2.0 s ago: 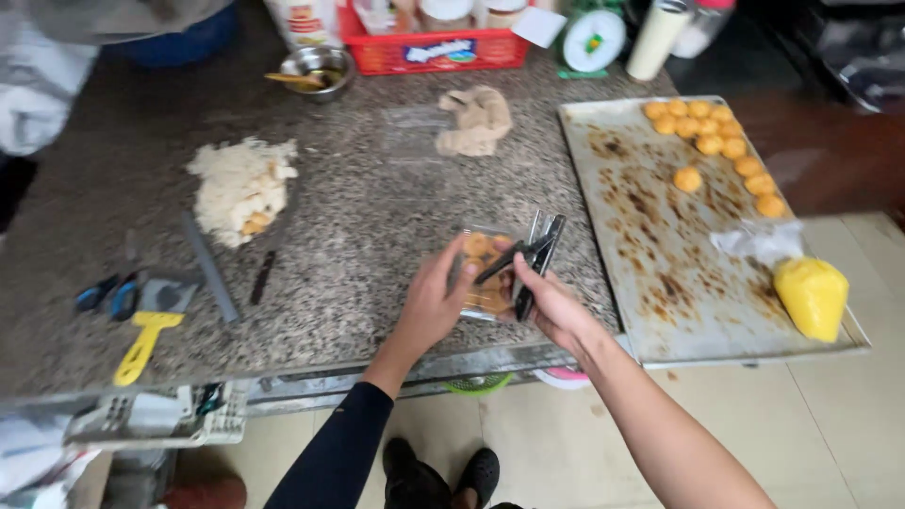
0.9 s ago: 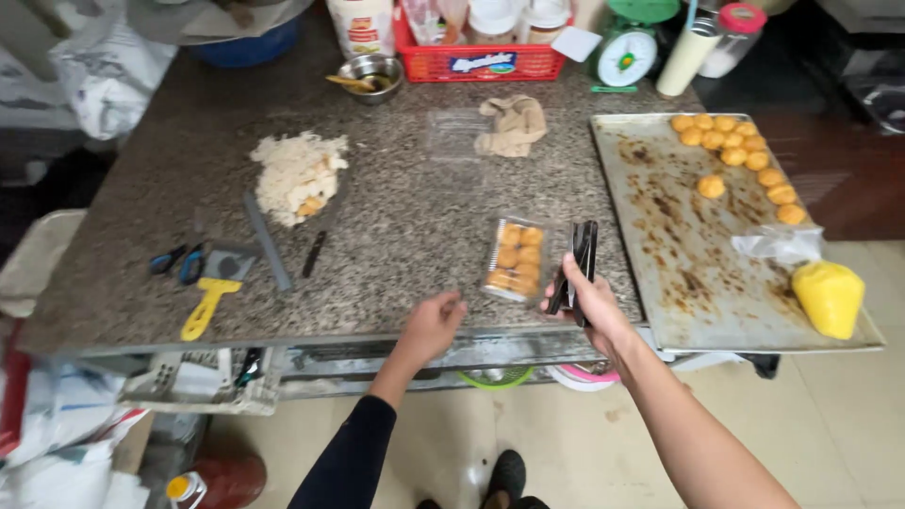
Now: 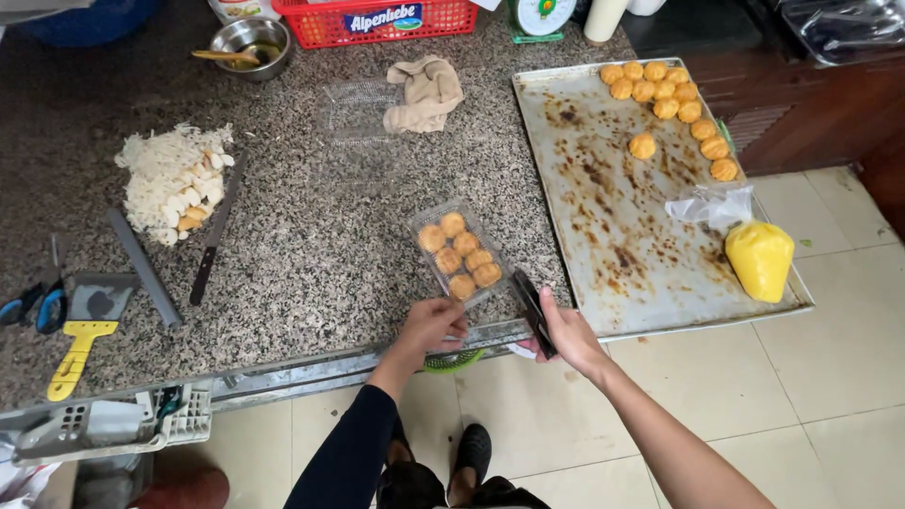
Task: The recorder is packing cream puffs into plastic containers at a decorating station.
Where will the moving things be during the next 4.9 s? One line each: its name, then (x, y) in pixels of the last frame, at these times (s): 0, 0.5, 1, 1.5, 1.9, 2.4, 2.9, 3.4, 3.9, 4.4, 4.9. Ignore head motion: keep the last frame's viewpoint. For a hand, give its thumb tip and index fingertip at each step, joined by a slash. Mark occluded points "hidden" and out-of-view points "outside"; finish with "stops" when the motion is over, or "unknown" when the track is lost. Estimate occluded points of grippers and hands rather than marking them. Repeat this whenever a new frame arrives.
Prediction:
black stapler: (534, 311) (508, 330) (503, 325) (501, 324) (538, 322) (557, 278) (550, 290) (531, 311) (503, 320) stops
closed clear box of cream puffs: (460, 254) (459, 256) (460, 257) (462, 258) (464, 255) (431, 262) (427, 274) (425, 284) stops
left hand: (461, 304)/(464, 316) (469, 309)/(471, 317) (476, 309)/(477, 320) (476, 310)/(478, 320) (452, 305)/(451, 315) (405, 246)/(399, 226) (466, 266)/(475, 240) (482, 263)/(479, 266) (483, 283)/(483, 286) (481, 287)/(483, 293) (479, 285)/(481, 295)
right hand: (550, 286)/(532, 333) (515, 314)/(519, 356) (510, 310)/(514, 352) (507, 313)/(519, 350) (518, 329)/(525, 345) (530, 291)/(533, 254) (555, 276)/(533, 303) (549, 290)/(527, 325) (512, 305)/(519, 341) (509, 303)/(515, 337) (505, 306)/(511, 340)

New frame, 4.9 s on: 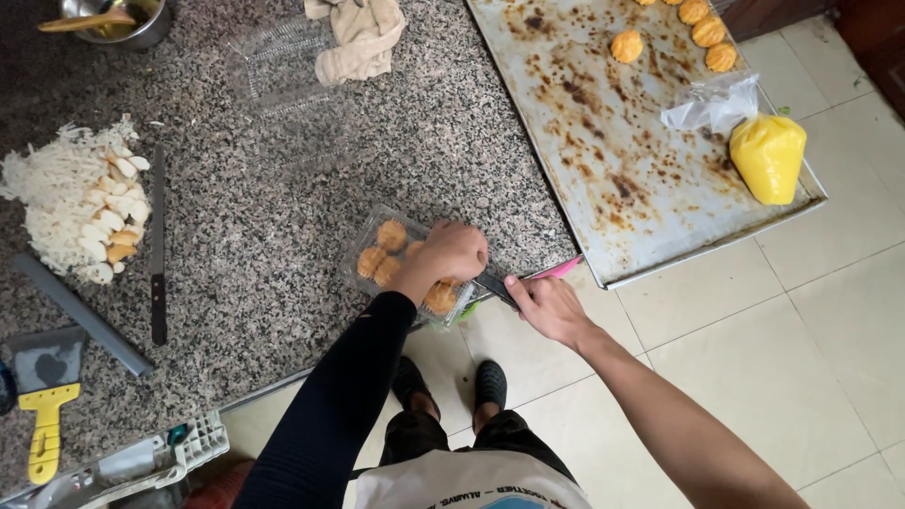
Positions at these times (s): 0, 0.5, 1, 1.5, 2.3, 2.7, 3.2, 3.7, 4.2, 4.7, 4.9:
black stapler: (499, 290) (494, 290) (516, 235) (465, 214) (477, 224) stops
closed clear box of cream puffs: (410, 267) (407, 264) (401, 258) (352, 267) (237, 264) (129, 457) outside hidden hidden hidden hidden
left hand: (474, 259)/(478, 267) (473, 259)/(477, 265) (439, 219)/(433, 207) (331, 251)/(322, 258) (204, 291)/(225, 286) (179, 508)/(199, 485) outside unknown
right hand: (509, 281)/(520, 312) (504, 281)/(521, 318) (523, 244)/(522, 263) (450, 239)/(471, 202) (271, 246)/(288, 242) (186, 384)/(215, 367) outside unknown

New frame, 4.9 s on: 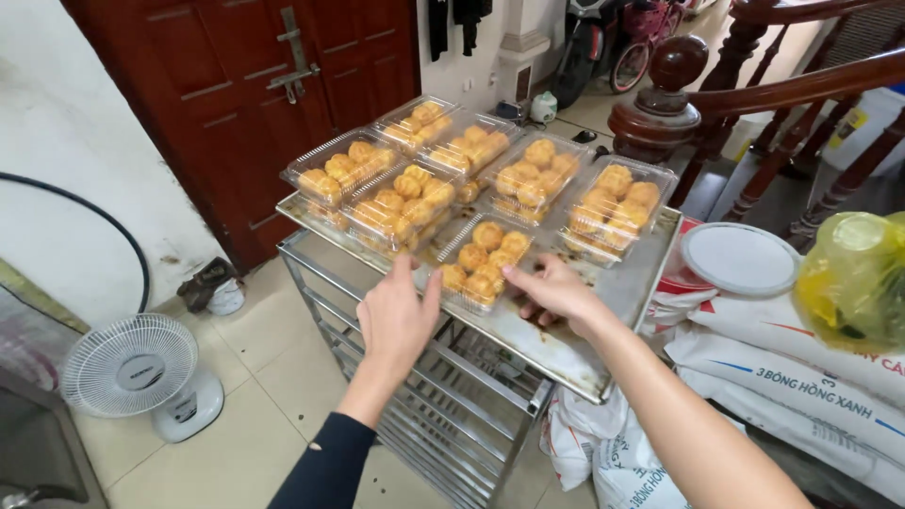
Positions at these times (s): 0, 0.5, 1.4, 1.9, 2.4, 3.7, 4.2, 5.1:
closed clear box of cream puffs: (484, 263) (467, 241) (422, 241) (436, 256) hidden hidden hidden hidden
left hand: (442, 273)/(417, 269) (458, 275)/(460, 249) (439, 289)/(445, 251) outside/(722, 476) outside unknown
right hand: (505, 266)/(527, 263) (497, 258)/(531, 249) (525, 272)/(544, 272) (734, 391)/(693, 354) unknown

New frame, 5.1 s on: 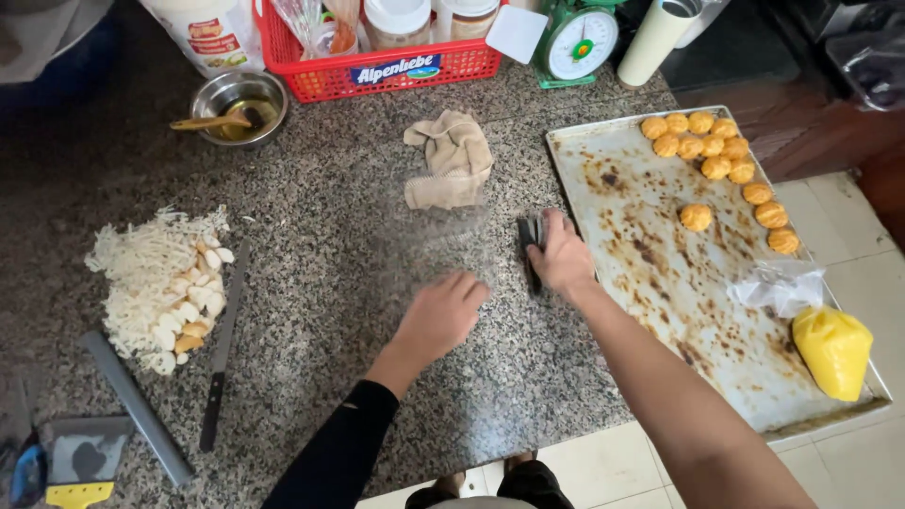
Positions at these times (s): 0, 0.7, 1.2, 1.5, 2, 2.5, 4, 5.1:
black stapler: (532, 250) (539, 241) (544, 236) stops
open clear plastic clamshell container: (436, 254) (482, 284) stops
golden cream puff: (694, 216) (694, 216) (694, 216) (694, 216) (686, 213) (522, 210) (457, 261) (457, 261)
golden cream puff: (771, 215) (771, 215) (771, 215) (771, 215) (771, 215) (771, 215) (771, 215) (750, 204)
left hand: (472, 316)/(478, 295) (466, 272)/(457, 246) (589, 247)/(594, 222) (643, 224)/(643, 206) (606, 213)/(606, 198) (441, 206)/(431, 192) (684, 204)/(681, 194) (690, 202)/(682, 197)
right hand: (530, 251)/(549, 217) (561, 280)/(565, 263) (680, 261)/(699, 243) (720, 228)/(737, 216) (689, 209)/(708, 200) (530, 206)/(529, 187) (759, 221)/(763, 220) (763, 204)/(792, 181)

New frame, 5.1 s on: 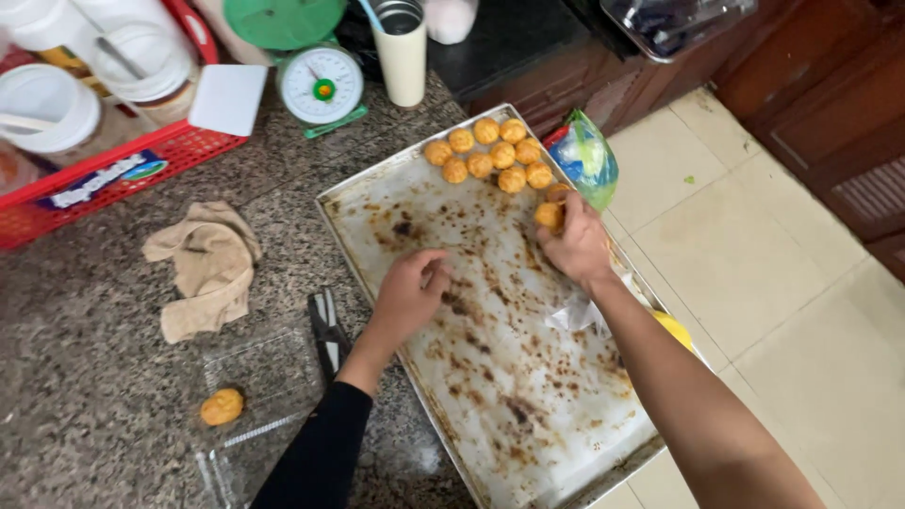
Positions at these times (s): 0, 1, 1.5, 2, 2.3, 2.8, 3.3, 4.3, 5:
golden cream puff: (550, 215) (257, 391) stops
golden cream puff: (512, 180) (512, 180) (512, 180) (512, 180) (512, 180) (512, 180) (493, 195) (291, 376) (299, 373)
left hand: (446, 268)/(444, 257) (188, 419)/(183, 395) (187, 407)/(176, 378) (342, 286)/(340, 270) (438, 249)/(437, 239) (447, 240)/(447, 229) (397, 244)/(398, 234) (233, 406)/(234, 387) (366, 300)/(364, 282)
right hand: (543, 229)/(563, 197) (237, 429)/(234, 391) (241, 416)/(238, 368) (444, 242)/(447, 230) (550, 217)/(569, 190) (518, 188)/(528, 150) (484, 203)/(497, 170) (262, 413)/(268, 375) (491, 254)/(501, 245)

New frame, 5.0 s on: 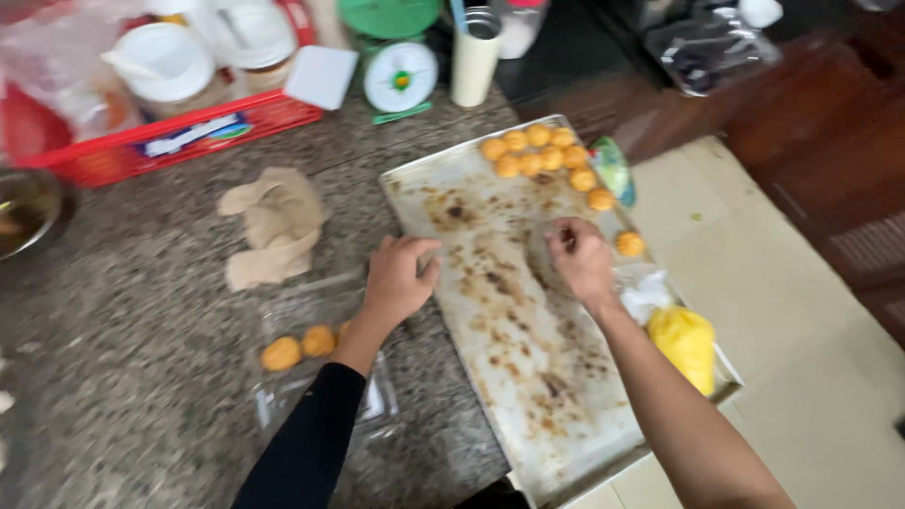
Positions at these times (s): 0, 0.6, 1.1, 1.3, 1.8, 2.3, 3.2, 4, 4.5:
golden cream puff: (629, 245) (625, 245) (505, 218) (404, 244) (288, 313) (278, 322) stops
golden cream puff: (493, 148) (493, 148) (493, 148) (493, 148) (493, 148) (493, 148) (493, 148) (448, 167) (327, 275)
left hand: (439, 262)/(436, 247) (517, 255)/(514, 243) (408, 257)/(405, 245) (292, 288)/(287, 271) (251, 355)/(233, 327) (241, 343)/(217, 312) (430, 199)/(428, 180) (367, 201)/(363, 185) (248, 290)/(238, 272)
right hand: (550, 237)/(558, 231) (621, 258)/(635, 227) (500, 222)/(512, 210) (391, 245)/(405, 231) (259, 324)/(283, 296) (273, 305)/(292, 294) (496, 160)/(509, 132) (439, 167)/(448, 147) (307, 286)/(325, 260)

